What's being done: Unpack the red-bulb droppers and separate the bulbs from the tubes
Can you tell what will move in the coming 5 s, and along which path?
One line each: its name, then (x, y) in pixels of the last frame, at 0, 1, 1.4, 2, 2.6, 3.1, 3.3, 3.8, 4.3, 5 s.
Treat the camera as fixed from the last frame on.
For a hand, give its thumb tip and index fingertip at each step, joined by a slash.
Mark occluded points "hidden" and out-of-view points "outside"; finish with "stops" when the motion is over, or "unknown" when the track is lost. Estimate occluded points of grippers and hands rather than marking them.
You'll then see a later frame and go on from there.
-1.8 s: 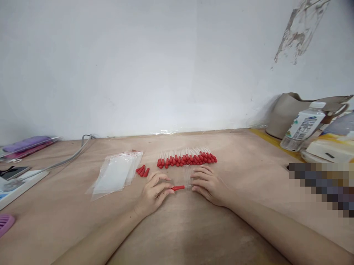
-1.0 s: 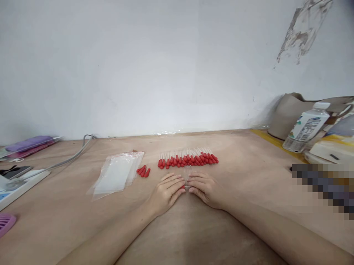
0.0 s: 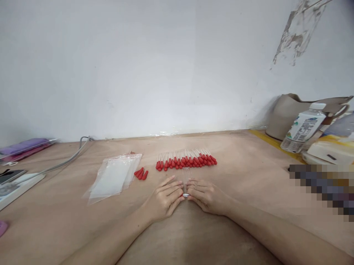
red rubber bulb: (182, 195) (168, 189) (133, 161) (135, 171) stops
clear dropper tube: (189, 195) (196, 176) (197, 174) hidden hidden hidden hidden hidden hidden hidden
red rubber bulb: hidden hidden hidden hidden hidden (153, 168) (171, 186) (177, 191) (181, 191) (180, 196)
clear dropper tube: hidden hidden hidden hidden hidden (163, 158) (186, 185) (189, 191) (187, 190) (187, 196)
left hand: (182, 199)/(186, 195) (169, 191)/(171, 187) (134, 164)/(135, 159) (136, 168)/(135, 167) (160, 163)/(156, 166) (156, 170)/(155, 171) (167, 188)/(167, 187) (181, 195)/(182, 184) (183, 195)/(187, 185) (182, 199)/(186, 198)
right hand: (190, 198)/(186, 197) (202, 178)/(196, 174) (201, 174)/(197, 176) (192, 186)/(192, 180) (194, 183)/(193, 178) (196, 180)/(195, 164) (195, 187)/(192, 166) (192, 193)/(186, 188) (189, 193)/(182, 188) (191, 198)/(186, 198)

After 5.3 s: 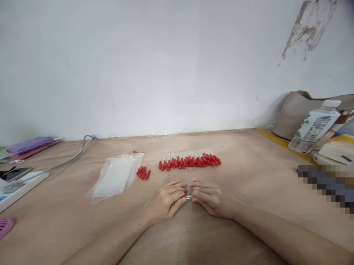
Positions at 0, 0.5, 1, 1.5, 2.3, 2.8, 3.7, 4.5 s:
red rubber bulb: (184, 197) (182, 196) (173, 189) (170, 180) (145, 161) (136, 170) hidden (135, 170)
clear dropper tube: (191, 197) (192, 196) (202, 171) (199, 176) hidden hidden hidden hidden
red rubber bulb: hidden hidden hidden hidden hidden hidden (155, 158) (178, 192)
clear dropper tube: hidden hidden hidden hidden hidden hidden (161, 150) (190, 190)
left hand: (185, 200)/(190, 200) (183, 201)/(189, 198) (174, 192)/(177, 190) (168, 184)/(174, 176) (146, 164)/(143, 162) (133, 162)/(133, 166) (156, 161)/(154, 163) (181, 196)/(183, 183)
right hand: (195, 199)/(190, 199) (198, 198)/(190, 195) (209, 175)/(203, 171) (204, 178)/(201, 177) (200, 185)/(198, 179) (201, 183)/(199, 179) (205, 177)/(201, 171) (194, 191)/(190, 190)

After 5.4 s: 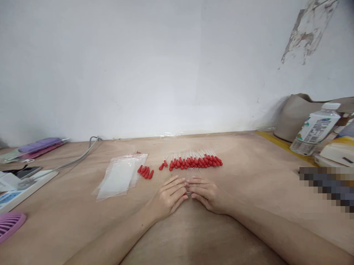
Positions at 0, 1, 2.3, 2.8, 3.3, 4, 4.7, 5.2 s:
red rubber bulb: (185, 193) (178, 192) (143, 168) hidden hidden hidden hidden hidden
clear dropper tube: (190, 193) (198, 191) (203, 179) hidden hidden hidden hidden hidden
red rubber bulb: (165, 163) (165, 163) (165, 163) (164, 162) (162, 161) (183, 189) (187, 191) (187, 195)
clear dropper tube: hidden hidden hidden hidden (166, 152) (194, 188) (193, 191) (192, 195)
left hand: (186, 197)/(190, 191) (179, 197)/(183, 194) (142, 164)/(141, 164) (168, 160)/(164, 164) (161, 161)/(158, 167) (178, 193)/(179, 193) (187, 196)/(192, 188) (186, 199)/(191, 195)
right hand: (193, 197)/(185, 192) (206, 193)/(198, 191) (202, 183)/(204, 180) (202, 184)/(203, 178) (203, 184)/(204, 177) (197, 190)/(193, 185) (193, 195)/(187, 190) (194, 198)/(191, 199)

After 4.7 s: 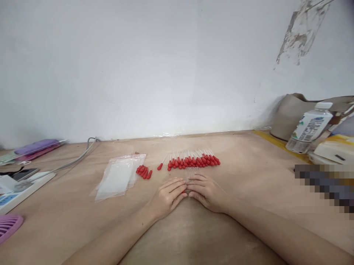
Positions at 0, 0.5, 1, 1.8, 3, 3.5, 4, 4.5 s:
red rubber bulb: (185, 190) (185, 194) (182, 194) (148, 163) hidden hidden hidden hidden
clear dropper tube: (190, 190) (189, 195) (190, 194) (203, 173) hidden hidden hidden hidden
red rubber bulb: (160, 167) (160, 167) (160, 167) (160, 167) (160, 165) (170, 175) (181, 188) (185, 190)
clear dropper tube: (165, 158) (165, 158) (165, 158) (165, 158) (166, 157) (182, 170) (193, 188) (190, 190)
left hand: (185, 195)/(190, 187) (184, 199)/(188, 194) (179, 197)/(185, 194) (147, 167)/(147, 160) (163, 166)/(157, 167) (169, 176)/(169, 175) (183, 191)/(184, 184) (187, 194)/(190, 188)
right hand: (191, 194)/(184, 189) (192, 197)/(188, 198) (200, 195)/(193, 194) (208, 176)/(203, 174) (204, 175)/(202, 173) (204, 178)/(204, 161) (196, 190)/(192, 186) (192, 192)/(186, 188)

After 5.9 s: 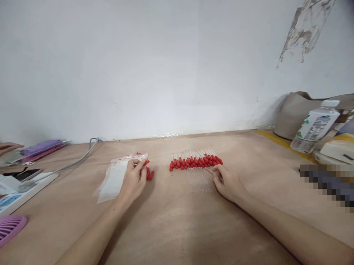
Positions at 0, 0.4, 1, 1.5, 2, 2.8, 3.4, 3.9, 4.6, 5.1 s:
red rubber bulb: (146, 163) (142, 165) (145, 173) hidden hidden hidden hidden hidden hidden hidden
red rubber bulb: hidden hidden hidden (170, 164) (170, 175) (184, 193) (185, 197) (183, 199) (160, 172) (145, 167)
clear dropper tube: hidden hidden hidden (173, 156) (183, 166) (191, 192) (191, 197) (192, 199) (212, 171) (210, 178)
left hand: (145, 166)/(149, 160) (142, 167)/(140, 164) (152, 171)/(151, 172) (174, 162)/(169, 165) (169, 178)/(168, 179) (185, 196)/(190, 190) (184, 199)/(191, 196) (184, 201)/(191, 199) (159, 175)/(163, 169) (146, 170)/(144, 168)
right hand: (216, 175)/(213, 174) (210, 179)/(206, 176) (204, 184)/(204, 177) (207, 178)/(206, 174) (208, 176)/(207, 163) (194, 194)/(189, 192) (194, 199)/(190, 199) (200, 200)/(192, 199) (216, 174)/(211, 169) (213, 179)/(207, 175)

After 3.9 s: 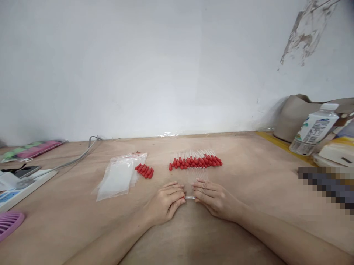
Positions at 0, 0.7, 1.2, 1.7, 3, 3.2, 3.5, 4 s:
red rubber bulb: (183, 198) (160, 171) (146, 166) (142, 170) hidden hidden hidden hidden
clear dropper tube: (192, 198) (212, 171) (210, 177) (208, 180) hidden hidden hidden hidden
red-bulb dropper: (170, 165) (170, 165) (170, 165) (170, 165) (170, 163) (172, 172) (185, 185) (188, 191)
left hand: (184, 201)/(190, 198) (160, 174)/(164, 168) (146, 169)/(144, 167) (147, 168)/(147, 168) (168, 167)/(165, 169) (167, 181)/(166, 180) (175, 190)/(175, 189) (185, 196)/(190, 187)
right hand: (200, 199)/(192, 198) (216, 174)/(211, 170) (213, 179)/(207, 175) (208, 182)/(206, 175) (211, 177)/(205, 172) (211, 176)/(209, 167) (202, 189)/(196, 173) (195, 192)/(189, 189)

